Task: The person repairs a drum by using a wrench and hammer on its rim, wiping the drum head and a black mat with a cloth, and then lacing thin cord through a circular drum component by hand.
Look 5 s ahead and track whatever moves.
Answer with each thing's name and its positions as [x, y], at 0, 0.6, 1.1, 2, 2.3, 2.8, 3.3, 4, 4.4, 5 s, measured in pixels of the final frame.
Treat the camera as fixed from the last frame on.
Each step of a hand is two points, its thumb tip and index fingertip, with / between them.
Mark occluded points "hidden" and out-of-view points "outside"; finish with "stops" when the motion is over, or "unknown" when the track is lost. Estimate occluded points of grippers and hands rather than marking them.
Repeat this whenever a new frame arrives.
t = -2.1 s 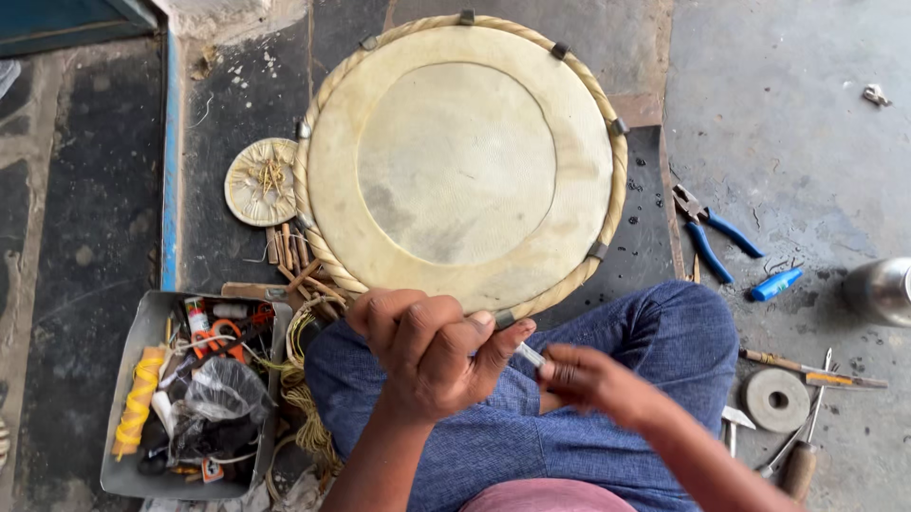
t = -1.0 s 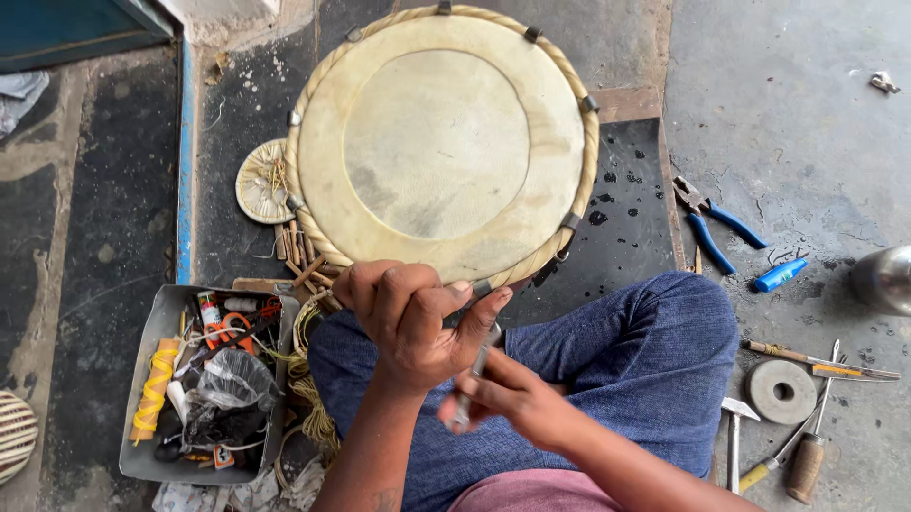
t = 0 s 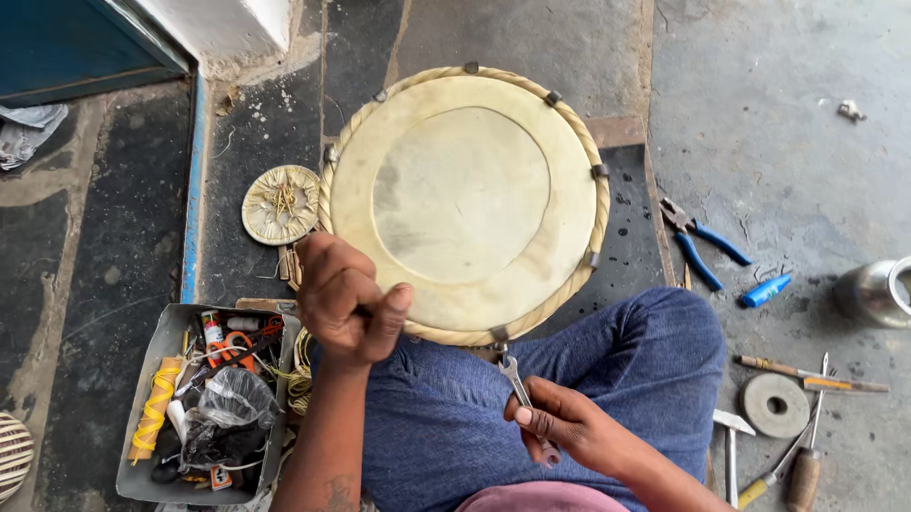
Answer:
round drum with cream skin head: [463, 198] [475, 179] [470, 186] [465, 198] [456, 181] [472, 185] [464, 188] [462, 182] [468, 193] [469, 189]
small silver open-ended wrench: [528, 407] [532, 386] [535, 369] [542, 378] [476, 407] [540, 363] [514, 383] [475, 411] [509, 401] [499, 424]
left hand: [415, 289]/[378, 311] [535, 335]/[491, 322] [531, 341]/[487, 342] [532, 331]/[478, 337] [532, 329]/[473, 325] [535, 344]/[481, 347] [525, 334]/[471, 338] [527, 327]/[474, 332] [530, 342]/[476, 345] [532, 341]/[476, 345]
right hand: [519, 406]/[516, 422] [478, 370]/[464, 358] [536, 370]/[543, 403] [547, 373]/[558, 399] [470, 404]/[463, 418] [549, 362]/[558, 391] [458, 377]/[441, 367] [471, 414]/[466, 424] [512, 391]/[514, 406] [465, 379]/[447, 376]

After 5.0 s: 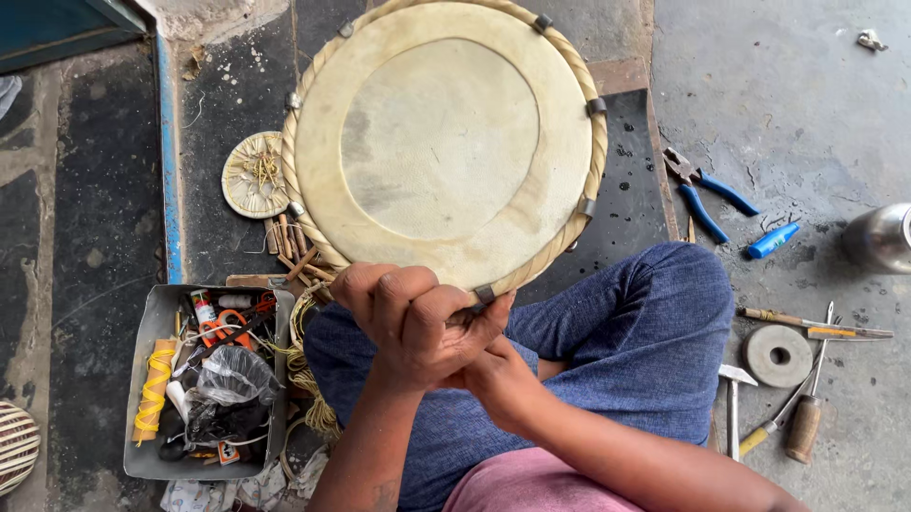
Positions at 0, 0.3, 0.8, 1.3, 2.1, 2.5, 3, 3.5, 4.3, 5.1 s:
round drum with cream skin head: [440, 141] [430, 156] [418, 159] [425, 127] [420, 152] [421, 128] [405, 123] [393, 126] [400, 116] [411, 110]
small silver open-ended wrench: [490, 385] [484, 399] [489, 401] [529, 363] [522, 362] [490, 349] [467, 371] [476, 359] [500, 336] [522, 312]
left hand: [516, 298]/[456, 305] [509, 308]/[456, 318] [441, 314]/[388, 305] [327, 347]/[153, 223] [557, 251]/[514, 257] [505, 270]/[459, 268] [505, 278]/[457, 275] [492, 265]/[444, 269] [481, 251]/[445, 258] [502, 258]/[457, 259]
right hand: [453, 343]/[435, 341] [487, 370]/[468, 370] [490, 407]/[507, 429] [523, 365]/[532, 390] [519, 350]/[507, 358] [484, 344]/[471, 349] [485, 339]/[466, 336] [473, 366]/[472, 373] [503, 336]/[513, 362] [448, 324]/[431, 334]

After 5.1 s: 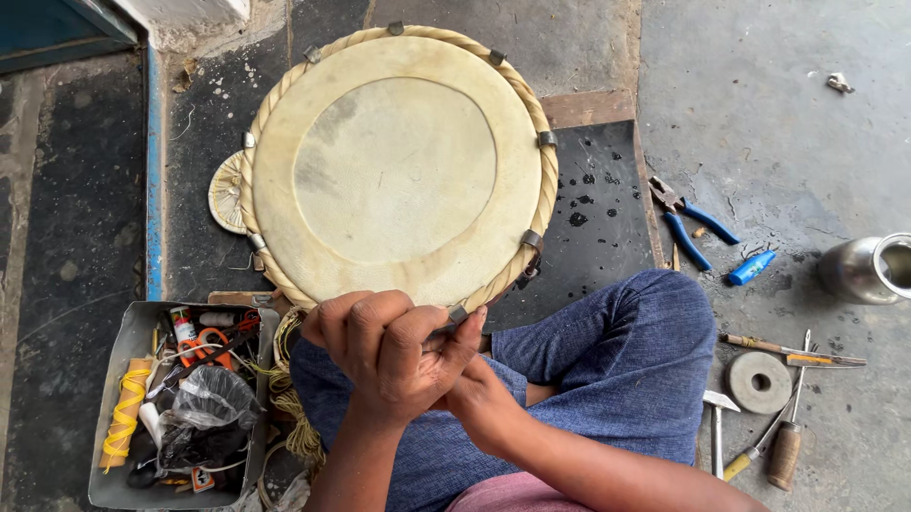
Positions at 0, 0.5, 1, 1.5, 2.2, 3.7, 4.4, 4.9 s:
round drum with cream skin head: [396, 171] [401, 178] [403, 175] [396, 175] [391, 192] [394, 180] [392, 194] [371, 196]
small silver open-ended wrench: [505, 358] [519, 343] [496, 372] [474, 401] [506, 377] [453, 420] [489, 380] [516, 350]
left hand: [487, 317]/[440, 319] [492, 327]/[446, 327] [498, 332]/[448, 326] [485, 320]/[440, 325] [485, 337]/[438, 340] [493, 341]/[443, 338] [492, 341]/[444, 338] [484, 342]/[441, 339]
right hand: [430, 370]/[412, 379] [519, 349]/[535, 377] [455, 367]/[434, 367] [468, 412]/[463, 413] [505, 383]/[504, 401] [464, 384]/[455, 392] [433, 373]/[422, 372] [521, 342]/[540, 370]

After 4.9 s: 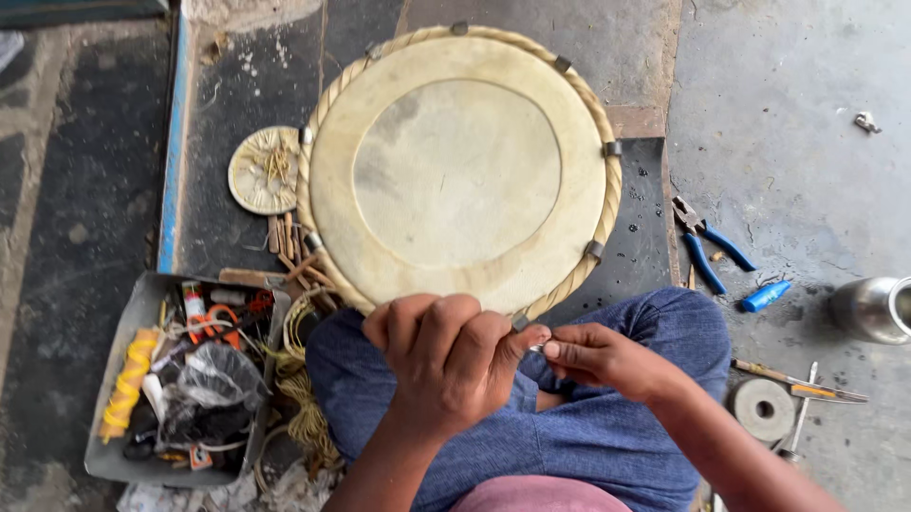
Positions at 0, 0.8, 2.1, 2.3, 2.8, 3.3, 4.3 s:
round drum with cream skin head: [457, 174] [441, 141] [486, 164] [483, 161] [491, 165] [486, 155] [486, 150]
small silver open-ended wrench: [541, 348] [572, 435] [612, 492] stops
small steel hammer: [719, 433] [719, 433] [675, 332] [634, 339] [685, 320] [691, 316] [593, 353]
left hand: [546, 332]/[504, 325] [533, 305]/[496, 280] [543, 331]/[509, 314] [543, 328]/[512, 314] [541, 327]/[517, 321] [537, 328]/[515, 316] [557, 319]/[509, 306]
right hand: [546, 341]/[562, 371] [577, 442]/[576, 433] [669, 373]/[652, 317] [619, 368]/[605, 301] [674, 355]/[672, 287] [648, 361]/[642, 290] [657, 388]/[651, 324]

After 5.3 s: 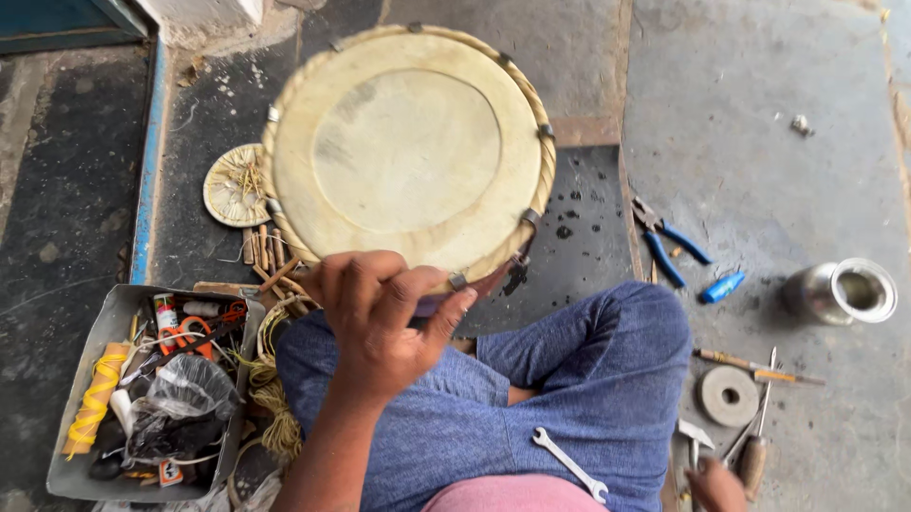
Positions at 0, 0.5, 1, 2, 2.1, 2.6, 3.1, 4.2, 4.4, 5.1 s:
round drum with cream skin head: [407, 154] [407, 164] [412, 164] [444, 183] [450, 175] [435, 180] [428, 171] [438, 147] [432, 154] [430, 164]
small silver open-ended wrench: [569, 464] [566, 459] [462, 386] [513, 424] [496, 402] [518, 362] [472, 394] [506, 368] [505, 373] [501, 390]
left hand: [478, 300]/[442, 282] [472, 305]/[437, 295] [480, 308]/[445, 295] [431, 310]/[376, 314] [479, 332]/[424, 313] [519, 321]/[466, 325] [529, 311]/[470, 311] [459, 305]/[414, 266] [536, 297]/[488, 274] [502, 295]/[454, 300]
right hand: [691, 447]/[700, 436] [548, 454]/[551, 442] [447, 367]/[436, 377] [493, 433]/[490, 424] [475, 410]/[475, 404] [519, 372]/[506, 373] [470, 390]/[455, 387] [479, 389]/[480, 384] [459, 359]/[453, 337] [484, 401]/[473, 399]

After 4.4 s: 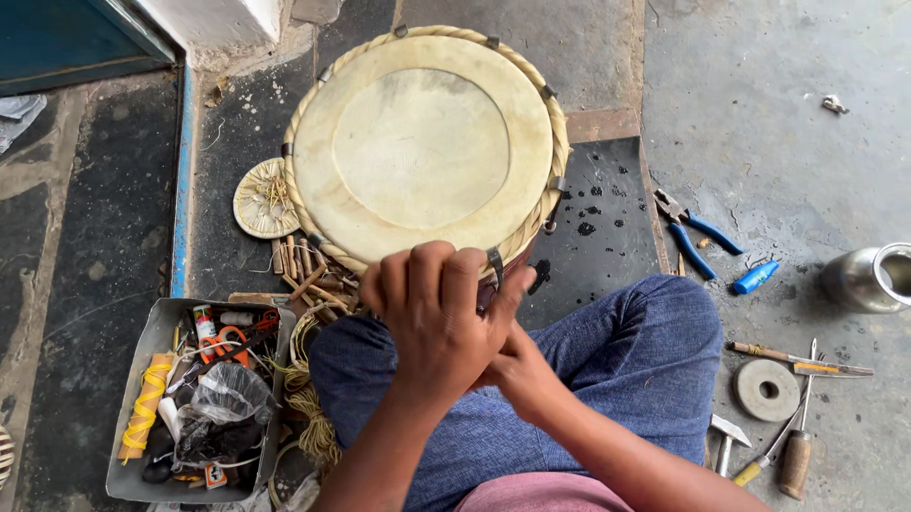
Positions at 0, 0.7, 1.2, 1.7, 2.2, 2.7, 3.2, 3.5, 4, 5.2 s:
round drum with cream skin head: [421, 151] [420, 161] [427, 166] [424, 161] [441, 166] [433, 177] [436, 166] [436, 160] [424, 171] [429, 173]
small silver open-ended wrench: [497, 370] [496, 389] [532, 326] [483, 378] [541, 325] [500, 403] [520, 355] [531, 328] hidden [482, 403]
left hand: [534, 290]/[483, 269] [500, 288]/[449, 296] [502, 292]/[457, 300] [501, 283]/[458, 294] [516, 302]/[474, 310] [408, 311]/[363, 300] [514, 315]/[470, 301] [520, 314]/[475, 309] [508, 300]/[465, 301] [521, 291]/[483, 298]
right hand: [471, 351]/[465, 329] [495, 392]/[485, 390] [544, 321]/[542, 345] [472, 390]/[472, 381] [545, 325]/[544, 345] [495, 408]/[490, 409] [455, 349]/[444, 342] [534, 331]/[544, 358] [453, 351]/[439, 338] [491, 359]/[475, 345]

